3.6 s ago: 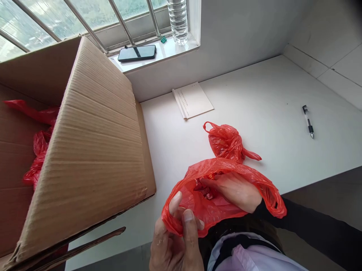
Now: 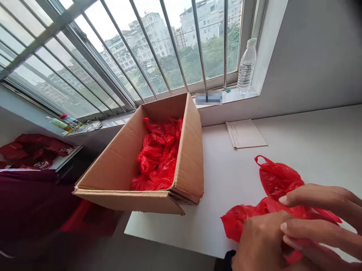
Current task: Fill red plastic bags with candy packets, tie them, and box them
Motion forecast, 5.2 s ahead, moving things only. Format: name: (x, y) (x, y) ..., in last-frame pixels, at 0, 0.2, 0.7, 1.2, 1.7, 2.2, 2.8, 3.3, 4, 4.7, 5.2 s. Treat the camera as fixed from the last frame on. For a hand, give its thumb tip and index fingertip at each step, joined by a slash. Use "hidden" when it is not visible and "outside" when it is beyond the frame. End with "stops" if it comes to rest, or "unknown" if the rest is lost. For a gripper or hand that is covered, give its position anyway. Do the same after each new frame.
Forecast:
red plastic bag with candy packets: hidden hidden (265, 234) (270, 238) (275, 228) (278, 226) (275, 224) stops

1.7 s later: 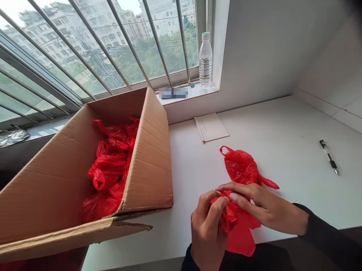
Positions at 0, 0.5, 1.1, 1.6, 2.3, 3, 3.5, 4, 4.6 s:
left hand: (217, 209)/(231, 203) (222, 211)/(232, 192) (222, 216)/(223, 193) (222, 216)/(224, 196) (222, 213)/(226, 195) stops
right hand: (231, 196)/(217, 193) (231, 193)/(229, 197) stops

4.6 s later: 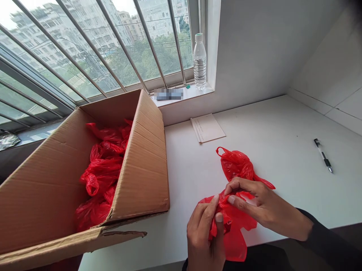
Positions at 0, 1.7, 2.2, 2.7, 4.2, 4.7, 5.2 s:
red plastic bag with candy packets: (231, 223) (222, 215) (228, 214) (228, 214) (228, 214) (233, 215) (246, 225)
left hand: (217, 216)/(221, 197) (201, 205)/(203, 198) (194, 218)/(195, 210) (201, 215)/(201, 210) (208, 214)/(204, 206) (206, 219)/(198, 212) (228, 240)/(232, 232)
right hand: (227, 196)/(227, 201) (238, 193)/(231, 180) unknown

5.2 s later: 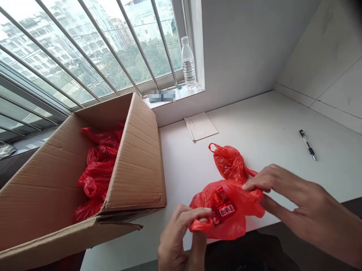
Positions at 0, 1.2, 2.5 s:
red plastic bag with candy packets: (225, 208) (216, 191) (219, 199)
right hand: (255, 201)/(243, 191) (217, 187)/(208, 175) (216, 180)/(214, 182)

